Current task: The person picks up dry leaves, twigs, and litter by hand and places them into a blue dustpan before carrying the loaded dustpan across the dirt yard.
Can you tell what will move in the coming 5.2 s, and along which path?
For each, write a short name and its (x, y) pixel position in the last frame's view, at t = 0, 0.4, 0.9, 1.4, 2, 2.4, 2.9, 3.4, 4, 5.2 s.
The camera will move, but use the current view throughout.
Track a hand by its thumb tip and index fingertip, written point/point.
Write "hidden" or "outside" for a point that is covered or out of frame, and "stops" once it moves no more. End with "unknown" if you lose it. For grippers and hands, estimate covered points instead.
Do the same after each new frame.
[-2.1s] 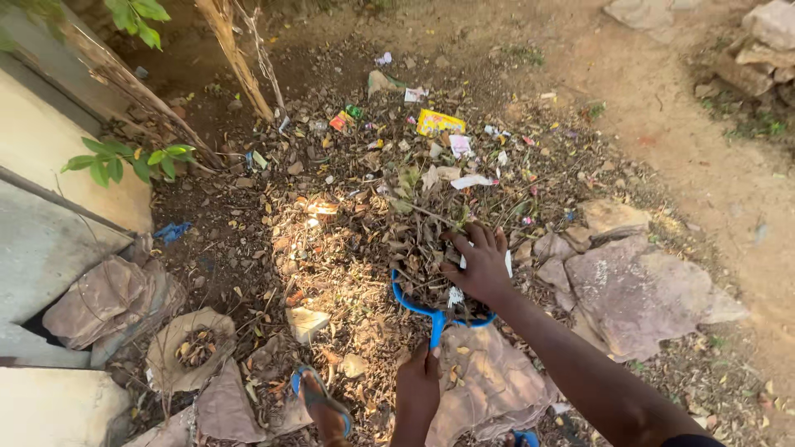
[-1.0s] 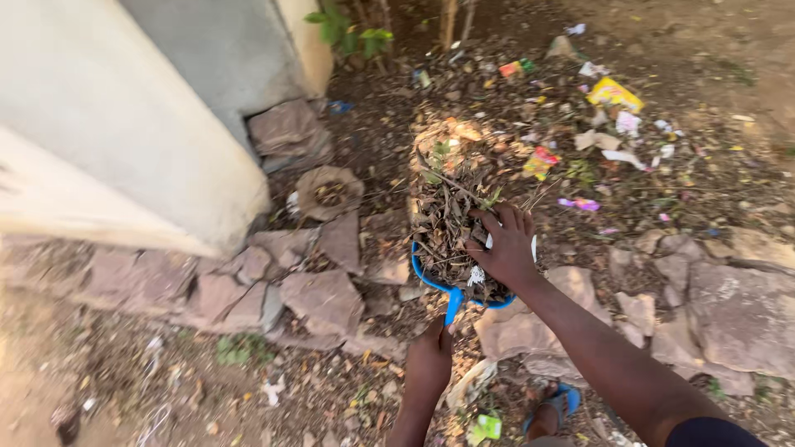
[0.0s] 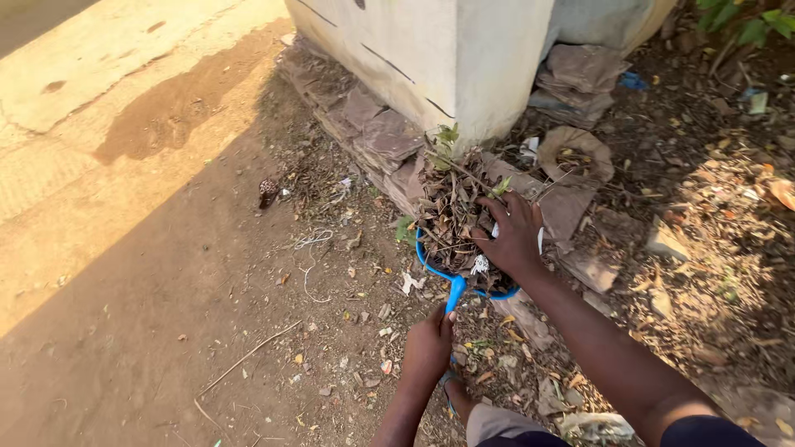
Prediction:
blue plastic dustpan: (460, 276) (400, 273) (336, 247) (351, 233) (353, 250) (340, 253) (315, 241) (323, 226) (326, 209) (491, 375)
bunch of dry leaves and twigs: (455, 217) (399, 223) (351, 207) (368, 202) (364, 244) (367, 257) (379, 244) (379, 244) (379, 244) hidden
left hand: (454, 313)/(447, 303) (399, 309)/(397, 302) (330, 281)/(331, 277) (344, 258)/(345, 258) (350, 266)/(349, 269) (346, 270)/(347, 277) (316, 266)/(311, 262) (317, 256)/(317, 250) (313, 237)/(315, 232) (424, 384)/(427, 388)
right hand: (474, 231)/(481, 199) (405, 230)/(405, 200) (338, 210)/(340, 181) (356, 199)/(360, 174) (359, 228)/(361, 212) (369, 236)/(372, 225) (382, 243)/(386, 238) (428, 260)/(435, 260) (445, 361)/(453, 369) outside

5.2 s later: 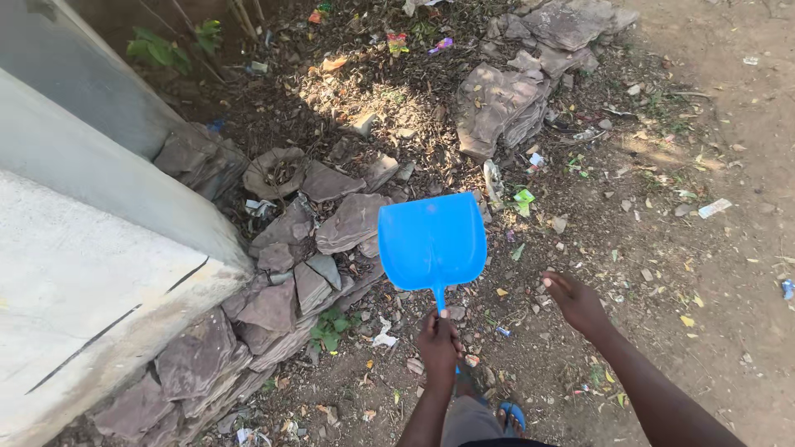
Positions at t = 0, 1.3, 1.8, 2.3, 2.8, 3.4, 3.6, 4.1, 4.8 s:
blue plastic dustpan: (432, 243) (491, 167) (531, 129) (624, 4) outside outside outside outside outside
left hand: (445, 313)/(449, 311) (518, 219)/(525, 219) (555, 176)/(566, 182) (655, 53)/(663, 61) outside outside outside outside outside
right hand: (547, 283)/(547, 274) (659, 167)/(651, 162) (695, 124)/(688, 121) outside outside outside outside outside outside

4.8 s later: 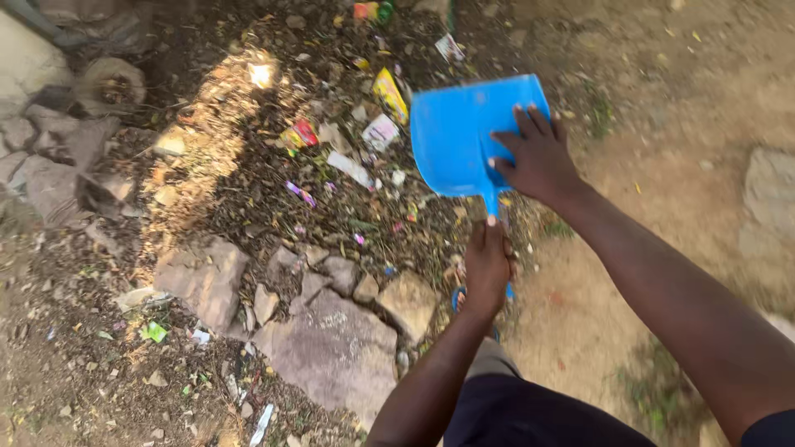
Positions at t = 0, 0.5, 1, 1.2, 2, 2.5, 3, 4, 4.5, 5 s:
blue plastic dustpan: (475, 139) (411, 72) (392, 136) (385, 172) (338, 182) (339, 191) (338, 183) (341, 178) (341, 175) (347, 178)
bunch of litter and leaves with yellow wrapper: (390, 94) (390, 94) (390, 94) (390, 94) (390, 94) (390, 94) (377, 94) (381, 129) (357, 157) (366, 157)
left hand: (493, 220)/(503, 231) (440, 124)/(448, 128) (423, 159)/(437, 164) (414, 189)/(426, 196) (354, 191)/(357, 201) (353, 203)/(359, 212) (351, 196)/(355, 205) (355, 191)/(360, 201) (358, 187)/(364, 199) (369, 189)/(378, 198)
right hand: (494, 163)/(496, 133) (433, 85)/(427, 66) (408, 114)/(400, 107) (409, 121)/(399, 116) (373, 164)/(366, 166) (396, 128)/(383, 121) (384, 125)/(390, 112) (394, 110)/(393, 94) (360, 159)/(359, 141) (368, 159)/(372, 148)

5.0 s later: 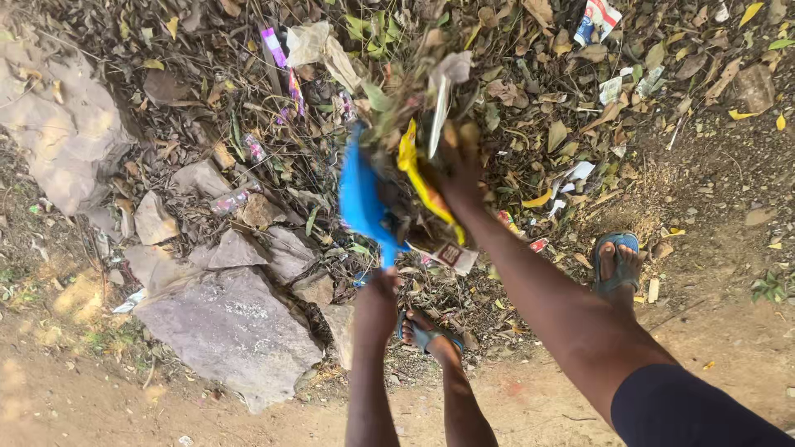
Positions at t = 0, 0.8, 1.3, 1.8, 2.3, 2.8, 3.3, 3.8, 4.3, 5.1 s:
blue plastic dustpan: (365, 199) (394, 268) (370, 395) outside outside hidden outside outside outside outside
bunch of litter and leaves with yellow wrapper: (422, 174) (406, 231) (379, 393) hidden hidden hidden hidden hidden hidden hidden
left hand: (388, 272)/(393, 286) (423, 346)/(442, 360) outside outside outside outside outside outside outside outside
right hand: (422, 168)/(444, 139) (423, 231)/(440, 166) (433, 393)/(460, 296) unknown

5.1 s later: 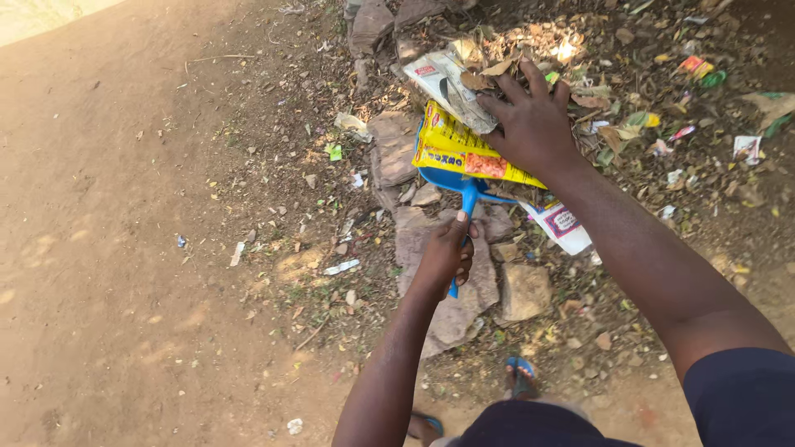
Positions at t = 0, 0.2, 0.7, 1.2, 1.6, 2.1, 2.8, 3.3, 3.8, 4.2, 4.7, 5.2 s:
blue plastic dustpan: (463, 178) (449, 170) (424, 156) (402, 139) (373, 123) (362, 93) (343, 25) outside outside outside outside outside
bunch of litter and leaves with yellow wrapper: (465, 143) (449, 136) (422, 120) (399, 104) (368, 87) (361, 60) outside outside outside outside outside outside
left hand: (464, 216)/(473, 238) (446, 206)/(454, 227) (421, 189)/(428, 210) (395, 178)/(405, 197) (370, 157)/(377, 176) (354, 123)/(364, 143) (344, 51)/(354, 67) outside/(329, 5) outside outside outside outside
right hand: (490, 144)/(484, 100) (473, 141)/(467, 100) (444, 125)/(441, 84) (420, 115)/(413, 74) (392, 95)/(385, 54) (388, 68)/(379, 29) outside outside outside outside outside outside

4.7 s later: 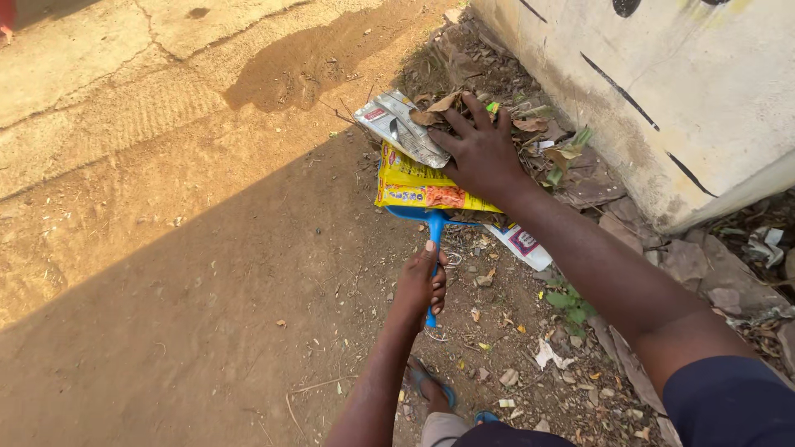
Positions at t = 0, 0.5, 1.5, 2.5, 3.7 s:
blue plastic dustpan: (431, 211) (408, 142) (390, 191) (375, 214) (392, 170)
bunch of litter and leaves with yellow wrapper: (425, 176) (408, 109) (393, 155) (397, 130) (397, 130)
left hand: (431, 245)/(444, 266) (403, 166)/(410, 182) (392, 209)/(395, 217) (377, 226)/(379, 239) (382, 192)/(386, 201)
right hand: (447, 173)/(436, 137) (422, 118)/(417, 92) (410, 182)/(412, 172) (419, 216)/(418, 214) (406, 207)/(411, 210)

